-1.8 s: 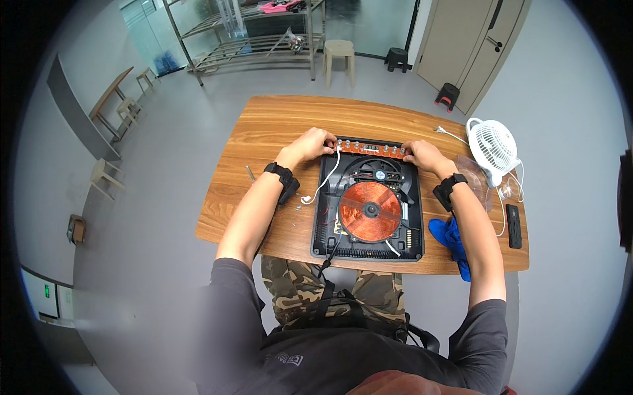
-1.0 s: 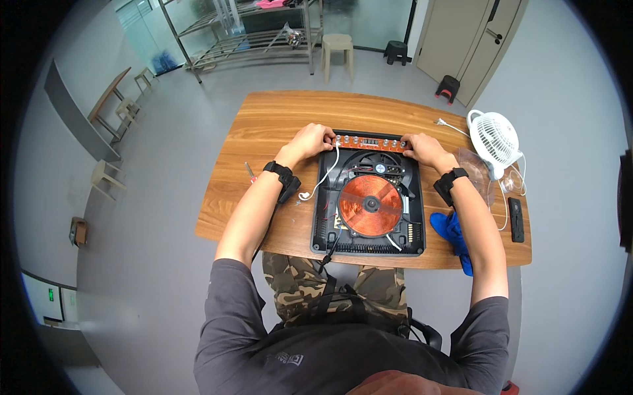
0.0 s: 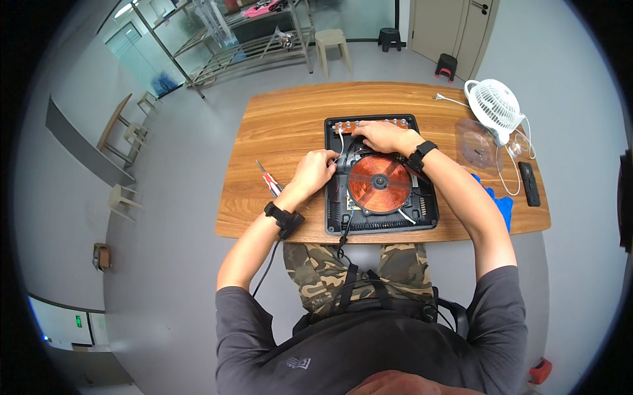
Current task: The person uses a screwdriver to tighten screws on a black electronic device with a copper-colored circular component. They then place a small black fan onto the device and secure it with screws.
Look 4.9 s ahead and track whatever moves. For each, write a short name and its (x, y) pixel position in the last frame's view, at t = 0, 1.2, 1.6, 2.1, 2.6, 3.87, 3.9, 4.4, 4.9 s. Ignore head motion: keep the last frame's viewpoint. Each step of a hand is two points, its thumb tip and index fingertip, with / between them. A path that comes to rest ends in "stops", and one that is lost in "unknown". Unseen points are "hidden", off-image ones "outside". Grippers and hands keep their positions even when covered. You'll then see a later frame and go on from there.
white ribbon cable: (338, 156) (341, 166) (340, 169) (338, 170) (335, 168) (336, 175) (336, 175) (340, 141) (341, 138)
left hand: (334, 164)/(336, 155) (339, 190)/(337, 180) (335, 198)/(338, 187) (332, 189)/(334, 183) (331, 193)/(334, 187) (335, 197)/(339, 189) (336, 196)/(339, 188) (341, 189)/(337, 189) (343, 191)/(340, 189)
right hand: (365, 143)/(353, 136) (361, 153)/(340, 148) (361, 155)/(340, 152) (357, 157)/(339, 156) (358, 160)/(337, 160) (353, 169)/(339, 168) (352, 169)/(339, 168) (353, 168)/(340, 166) (356, 165)/(343, 163)

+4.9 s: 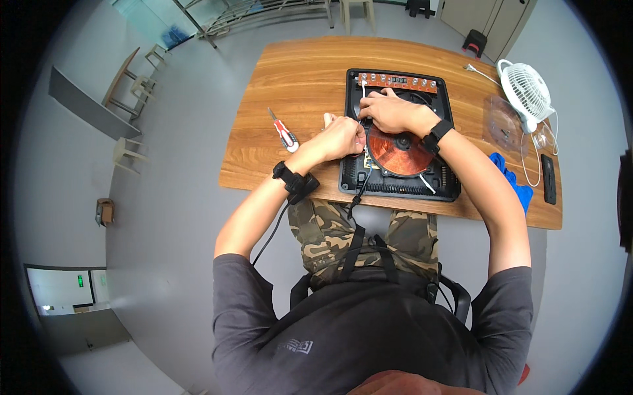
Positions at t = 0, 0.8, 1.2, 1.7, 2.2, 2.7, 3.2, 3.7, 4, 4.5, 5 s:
white ribbon cable: (363, 93) (360, 93) (358, 95) (357, 95) (357, 98) (359, 99) (362, 114) stops
left hand: (360, 147)/(358, 145) (361, 148)/(359, 146) (362, 147)/(360, 145) (364, 148)/(361, 144) (363, 148)/(362, 144) (365, 147)/(363, 144) (358, 148)/(355, 145) (358, 144)/(354, 139) (321, 110)/(320, 107) (315, 128)/(316, 123) (322, 129)/(322, 125)
right hand: (376, 122)/(363, 118) (378, 120)/(363, 115) (378, 119)/(363, 114) (378, 119)/(363, 115) (379, 118)/(365, 114) (386, 114)/(369, 109) (410, 126)/(397, 121) (407, 130)/(395, 121) (408, 133)/(394, 125) (410, 131)/(398, 126) (410, 133)/(399, 127)

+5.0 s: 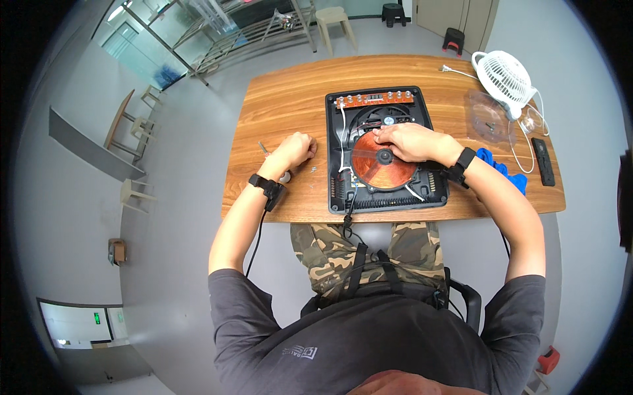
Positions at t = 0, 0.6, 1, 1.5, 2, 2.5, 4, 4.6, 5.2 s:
red and white screwdriver: (278, 170) (278, 170) (278, 170) (278, 170) (270, 162) (264, 161) (481, 70) (483, 76) (476, 76)
left hand: (311, 155)/(311, 152) (310, 150)/(310, 150) (313, 149)/(313, 145) (271, 148)/(265, 149) (259, 172)/(255, 173) (257, 173)/(252, 174) (426, 93)/(420, 88) (427, 100)/(419, 95) (424, 105)/(416, 99)
right hand: (393, 146)/(381, 142) (394, 147)/(380, 141) (392, 148)/(379, 141) (357, 139)/(353, 135) (284, 168)/(292, 158) (276, 173)/(278, 162) (478, 74)/(478, 70) (480, 80)/(478, 76) (472, 79)/(470, 69)

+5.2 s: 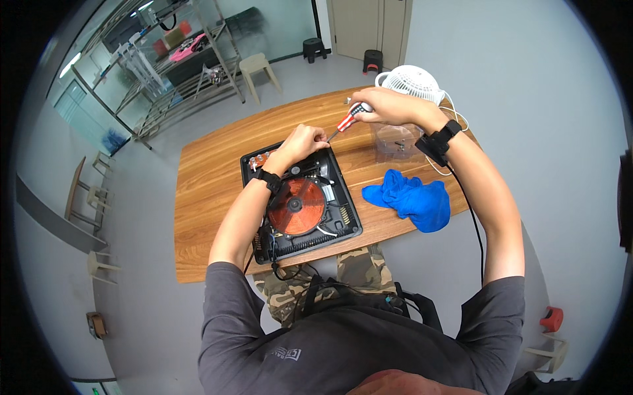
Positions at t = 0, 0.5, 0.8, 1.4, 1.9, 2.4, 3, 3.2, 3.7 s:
red and white screwdriver: (347, 121) (318, 107) (311, 112) stops
small silver screw: (326, 142) (318, 136) (310, 142) (315, 140) (316, 140) (315, 142) hidden hidden hidden
left hand: (328, 146)/(321, 142) (318, 140)/(312, 139) (310, 143)/(304, 142) (315, 144)/(311, 141) (317, 143)/(313, 142) (316, 146)/(314, 140) (316, 123)/(309, 119) (314, 121)/(308, 119) (317, 122)/(314, 119)
right hand: (357, 117)/(356, 107) (306, 97)/(319, 91) (303, 102)/(313, 95) (301, 103)/(311, 96) (300, 105)/(311, 97) (297, 112)/(310, 101) (299, 113)/(318, 103) (306, 106)/(306, 98) (297, 109)/(317, 100)

